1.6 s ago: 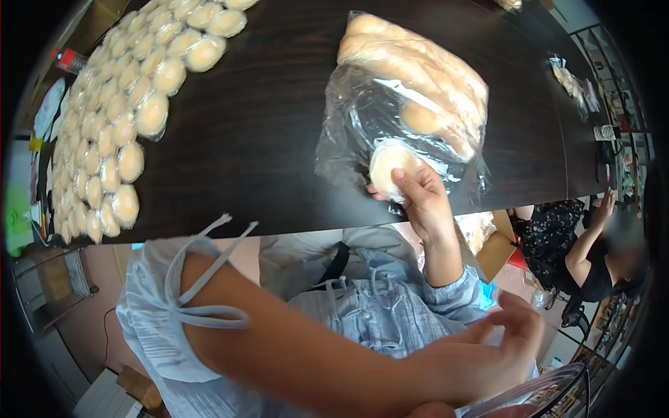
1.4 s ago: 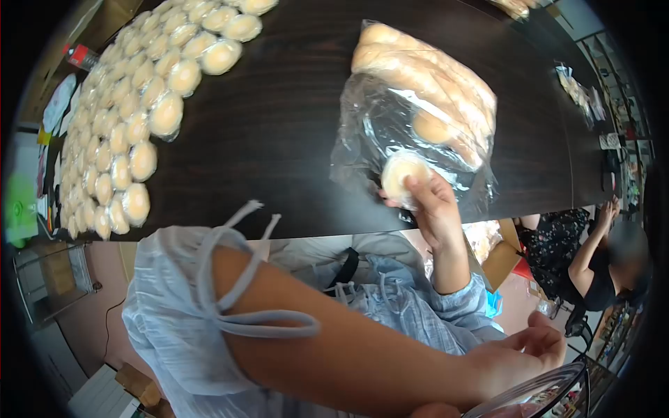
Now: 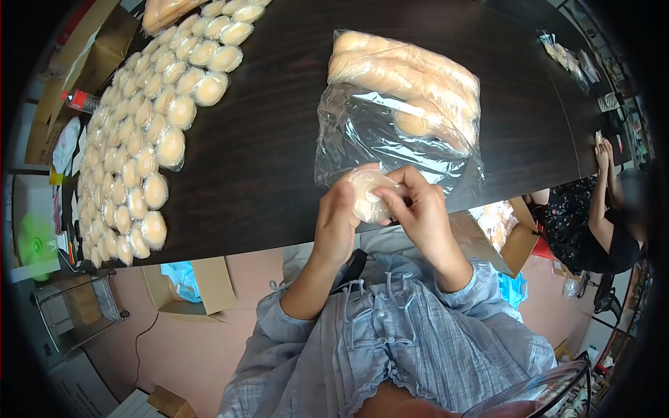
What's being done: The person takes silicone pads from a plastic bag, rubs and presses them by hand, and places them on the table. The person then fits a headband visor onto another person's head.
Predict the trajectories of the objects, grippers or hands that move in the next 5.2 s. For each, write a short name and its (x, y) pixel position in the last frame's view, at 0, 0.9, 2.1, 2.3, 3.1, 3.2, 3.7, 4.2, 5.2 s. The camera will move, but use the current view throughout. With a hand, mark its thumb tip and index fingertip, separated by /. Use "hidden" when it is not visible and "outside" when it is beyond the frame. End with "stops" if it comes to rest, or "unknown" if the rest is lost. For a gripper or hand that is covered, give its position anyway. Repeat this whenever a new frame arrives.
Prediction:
stack of beige silicone pads: (370, 195) (339, 210) (337, 194) (322, 192) (337, 195) (322, 192) (350, 204) stops
stack of beige silicone pads: (414, 120) (389, 152) (382, 223) (382, 211) (378, 220) (380, 213) hidden hidden hidden
left hand: (364, 185)/(371, 167) (345, 206)/(344, 180) (341, 192)/(344, 170) (316, 187)/(320, 167) (344, 197)/(336, 174) (322, 191)/(314, 168) (331, 198)/(331, 171) stops
right hand: (381, 196)/(383, 188) (382, 149)/(371, 130) (372, 204)/(366, 214) (381, 197)/(373, 196) (367, 206)/(368, 205) (372, 201)/(373, 200) (357, 207)/(371, 213) (356, 205)/(370, 211) (356, 202)/(365, 199)

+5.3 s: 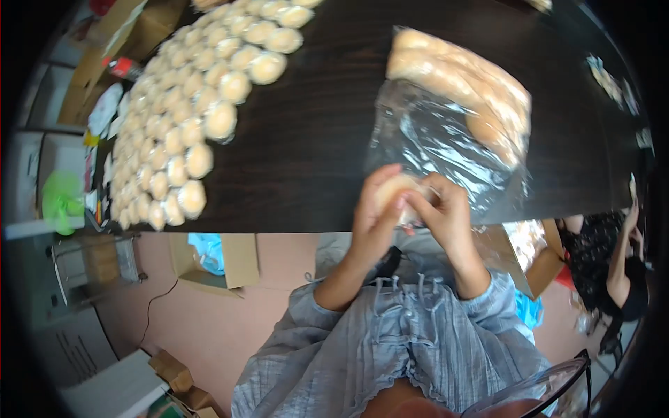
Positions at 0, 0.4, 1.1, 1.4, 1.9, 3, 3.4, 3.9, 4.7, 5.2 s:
stack of beige silicone pads: (397, 196) (283, 141) (258, 95) stops
stack of beige silicone pads: (484, 126) (484, 126) (484, 126) (485, 121) (459, 130) (437, 191) (421, 205) (378, 192) (389, 191) (398, 195)
left hand: (394, 198)/(390, 166) (277, 141)/(271, 121) (267, 96)/(264, 94) (316, 127)/(317, 112) (386, 207)/(395, 194) (415, 205)/(409, 192) (416, 199)/(420, 183) (375, 181)/(386, 172) (381, 187)/(385, 171) (387, 189)/(392, 173)
right hand: (405, 198)/(413, 197) (441, 183)/(433, 179) (466, 177)/(450, 153) (480, 137)/(477, 119) (462, 140)/(455, 114) (431, 189)/(426, 163) (417, 206)/(409, 192) (414, 216)/(404, 199) (409, 209)/(409, 209) (406, 211)/(403, 212)

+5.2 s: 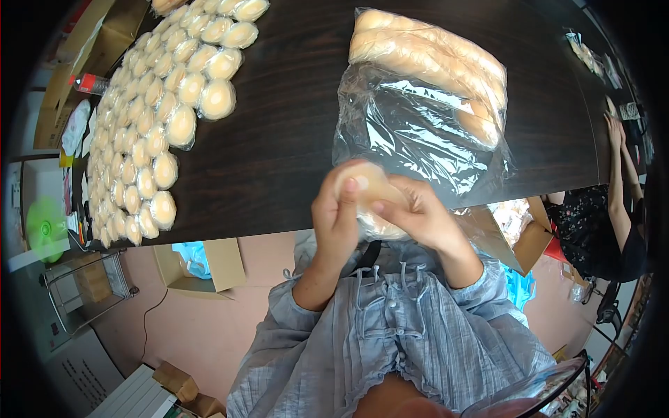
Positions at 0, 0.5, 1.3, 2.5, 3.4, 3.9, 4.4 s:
stack of beige silicone pads: (364, 188) (361, 186) (334, 177) (200, 162) (185, 161) stops
stack of beige silicone pads: (384, 222) (394, 219) (401, 197) (402, 216) (379, 195) (346, 195) (349, 186)
left hand: (352, 182)/(358, 164) (342, 177)/(338, 152) (334, 174)/(326, 150) (194, 163)/(190, 156) (359, 200)/(353, 171) (332, 175)/(357, 153) (346, 182)/(350, 164)
right hand: (375, 203)/(373, 204) (377, 197)/(377, 194) (389, 195)/(388, 184) (386, 198)/(387, 203) (379, 197)/(379, 180) (391, 200)/(381, 186) (388, 199)/(388, 196)

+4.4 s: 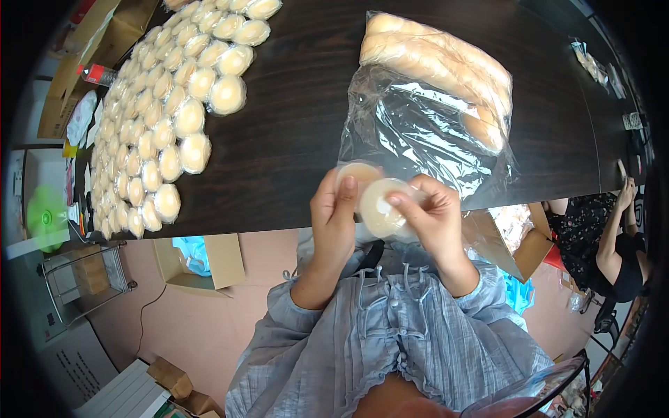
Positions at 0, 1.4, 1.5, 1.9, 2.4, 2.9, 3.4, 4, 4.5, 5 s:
stack of beige silicone pads: (358, 184) (388, 193) (384, 194) (368, 190) (357, 185) (368, 190) (335, 178) (364, 192) (298, 187) (193, 188)
stack of beige silicone pads: (482, 126) (487, 117) (476, 115) (433, 152) (430, 185) (404, 214) (402, 198) (385, 218) (372, 229) (352, 204)
left hand: (355, 180)/(359, 163) (383, 190)/(386, 176) (380, 191)/(382, 178) (364, 188)/(366, 173) (354, 182)/(354, 167) (361, 185)/(361, 168) (334, 177)/(336, 162) (349, 189)/(354, 166) (286, 194)/(277, 173) (192, 194)/(170, 183)
right hand: (396, 198)/(395, 195) (474, 130)/(469, 103) (462, 125)/(456, 99) (434, 135)/(424, 117) (419, 172)/(412, 162) (387, 196)/(392, 204) (397, 177)/(394, 181) (371, 197)/(384, 210) (379, 190)/(372, 206) (373, 201)/(357, 172)

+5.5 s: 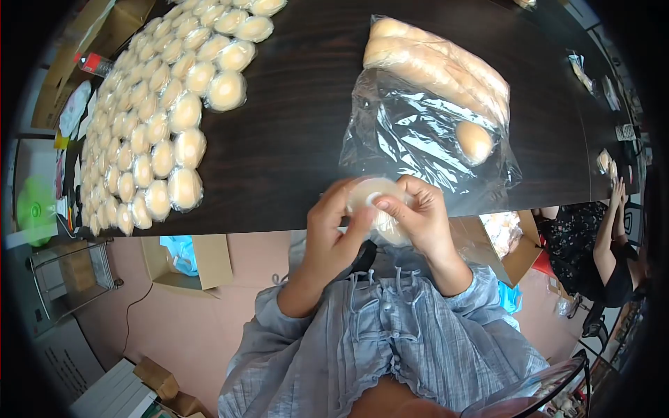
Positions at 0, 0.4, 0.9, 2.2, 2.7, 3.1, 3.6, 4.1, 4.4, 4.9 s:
stack of beige silicone pads: (380, 207) (364, 191) (361, 193) (374, 199) (366, 190) (380, 196) (345, 185) (363, 193) (376, 200) (347, 187)
stack of beige silicone pads: (474, 142) (474, 142) (474, 142) (436, 162) (413, 211) (401, 222) (409, 211) (419, 207) (401, 230) (400, 224)
left hand: (364, 212)/(364, 187) (358, 188)/(365, 168) (365, 193)/(373, 177) (368, 193)/(372, 174) (363, 191)/(364, 169) (367, 194)/(370, 171) (335, 180)/(337, 165) (358, 189)/(358, 172) (366, 196)/(367, 173) (344, 187)/(343, 169)
right hand: (383, 205)/(378, 190) (411, 197)/(413, 198) (414, 199)/(415, 198) (450, 160)/(432, 136) (409, 196)/(407, 202) (386, 202)/(394, 214) (406, 197)/(398, 185) (413, 183)/(403, 190) (382, 199)/(387, 213) (388, 212)/(382, 201)

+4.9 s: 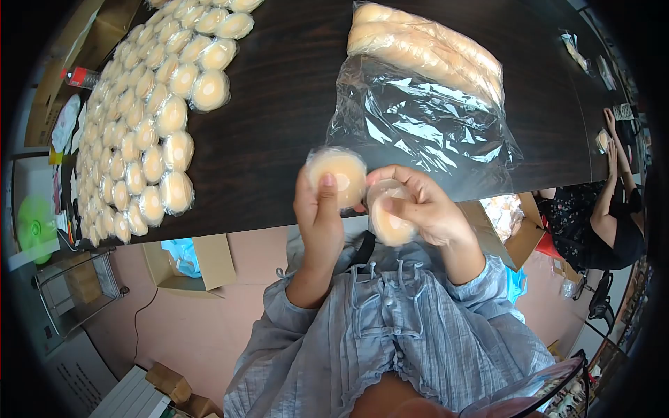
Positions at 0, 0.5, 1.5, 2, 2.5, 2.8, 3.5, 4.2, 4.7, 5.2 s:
stack of beige silicone pads: (336, 178) (334, 180) (347, 186) (223, 137) (212, 126) stops
stack of beige silicone pads: (392, 213) (397, 204) (372, 204) (389, 186) (390, 187) (377, 195) (382, 196) (394, 200) (355, 188) (379, 194)
left hand: (332, 178)/(331, 160) (325, 177)/(326, 162) (338, 194)/(338, 164) (218, 142)/(211, 126) (252, 134)/(244, 107) (371, 194)/(374, 175) (366, 199)/(370, 176) (383, 221)/(381, 179) (359, 185)/(362, 162) (382, 193)/(384, 167)
right hand: (379, 201)/(372, 191) (394, 193)/(380, 163) (373, 196)/(370, 169) (391, 181)/(386, 140) (384, 185)/(383, 171) (377, 186)/(379, 183) (395, 179)/(390, 173) (402, 182)/(396, 167) (406, 187)/(405, 157) (396, 194)/(383, 168)

